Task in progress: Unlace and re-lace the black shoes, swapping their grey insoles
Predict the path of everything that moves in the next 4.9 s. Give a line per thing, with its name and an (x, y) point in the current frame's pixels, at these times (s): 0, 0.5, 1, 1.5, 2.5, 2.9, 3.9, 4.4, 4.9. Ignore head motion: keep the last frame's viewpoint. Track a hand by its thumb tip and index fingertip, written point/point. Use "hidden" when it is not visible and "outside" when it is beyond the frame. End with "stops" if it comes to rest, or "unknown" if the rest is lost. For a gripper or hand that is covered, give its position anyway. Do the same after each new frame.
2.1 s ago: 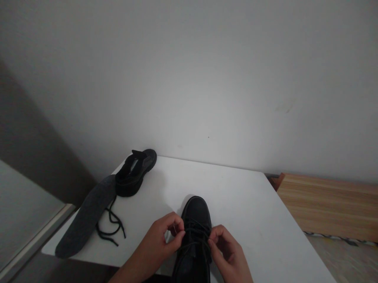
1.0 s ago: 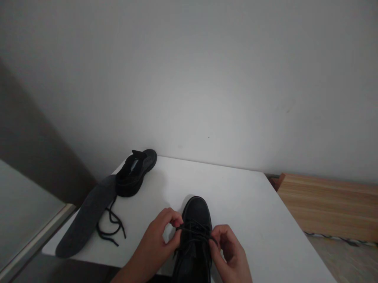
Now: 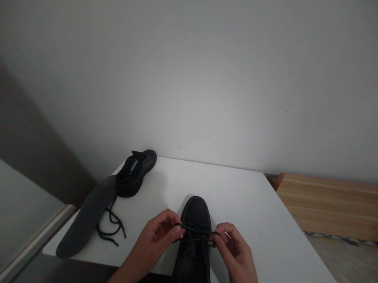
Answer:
black shoelace: (196, 232) (196, 231) (197, 232) (196, 232) (196, 230) (197, 230) (199, 228) (198, 226) (199, 224)
left hand: (183, 226)/(180, 229) (179, 226)/(178, 231) (178, 226)/(175, 240) (183, 224)/(186, 226) (182, 225)/(185, 229) (183, 224)/(186, 226) (184, 226)/(183, 225) (174, 219)/(182, 214) (176, 215)/(175, 215)
right hand: (216, 233)/(215, 235) (216, 234)/(216, 240) (224, 241)/(231, 252) (211, 238)/(209, 241) (212, 235)/(207, 238) (212, 233)/(209, 237) (220, 229)/(221, 234) (226, 231)/(222, 232) (240, 224)/(233, 221)

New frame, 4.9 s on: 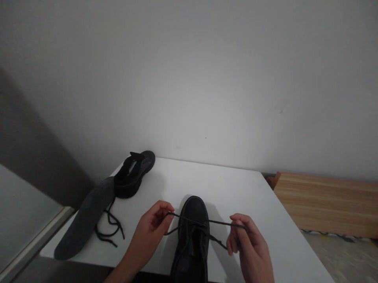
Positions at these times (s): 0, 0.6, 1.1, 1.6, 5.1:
black shoelace: (197, 223) (196, 224) (198, 243) (197, 238) (124, 221)
left hand: (174, 214)/(173, 214) (170, 221)/(166, 228) outside (182, 252)/(184, 240) (142, 209)/(141, 199)
right hand: (237, 222)/(230, 219) (243, 230)/(236, 230) outside/(216, 282) (210, 231)/(205, 225) unknown

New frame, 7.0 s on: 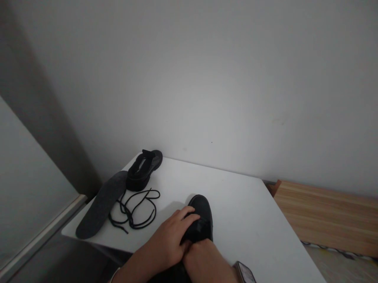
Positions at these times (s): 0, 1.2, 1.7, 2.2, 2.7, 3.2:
black shoe: (200, 232) (196, 232) (195, 232) (194, 237) (194, 229) (173, 185)
grey insole: hidden (192, 230) (196, 236) (149, 187) (140, 206) (136, 207)
left hand: (181, 243)/(201, 219) (196, 241)/(200, 226) (199, 229)/(200, 232) (124, 210)/(119, 210) (127, 229)/(130, 227) (114, 235)/(125, 224)
right hand: (190, 258)/(187, 264) (200, 231)/(197, 238) (209, 232)/(205, 222) (205, 233)/(207, 218) (207, 209)/(202, 211) (181, 170)/(182, 170)

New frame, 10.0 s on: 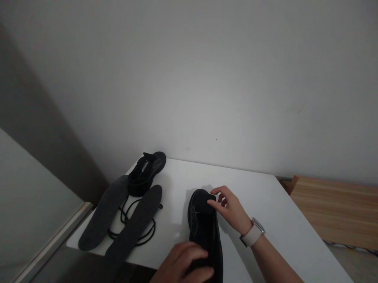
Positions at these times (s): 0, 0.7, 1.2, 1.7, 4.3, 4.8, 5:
black shoe: (204, 232) (205, 235) (203, 243) (204, 234) (205, 229) (213, 235) (214, 236)
grey insole: (135, 225) (140, 218) (143, 206) (227, 246) hidden (216, 243) (216, 246)
right hand: (209, 199)/(211, 195) (218, 229)/(211, 226) (204, 240)/(196, 229) (226, 259)/(231, 255) unknown

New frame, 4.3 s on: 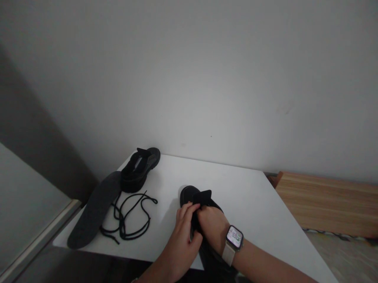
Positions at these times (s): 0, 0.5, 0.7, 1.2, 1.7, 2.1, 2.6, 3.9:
black shoe: (200, 222) (207, 227) (208, 228) (205, 225) (204, 224) (206, 234) (205, 234) (208, 225)
black shoelace: (136, 215) (136, 215) (136, 215) (136, 215) (136, 215) (136, 215) (136, 215) (198, 249)
grey insole: hidden (210, 234) (211, 237) (205, 226) (205, 226) hidden hidden hidden
left hand: (193, 232)/(198, 207) (194, 231)/(199, 206) (194, 230)/(200, 206) (194, 230)/(200, 206) (193, 232)/(201, 208) (188, 230)/(197, 213) (192, 231)/(206, 227) (181, 240)/(190, 249)

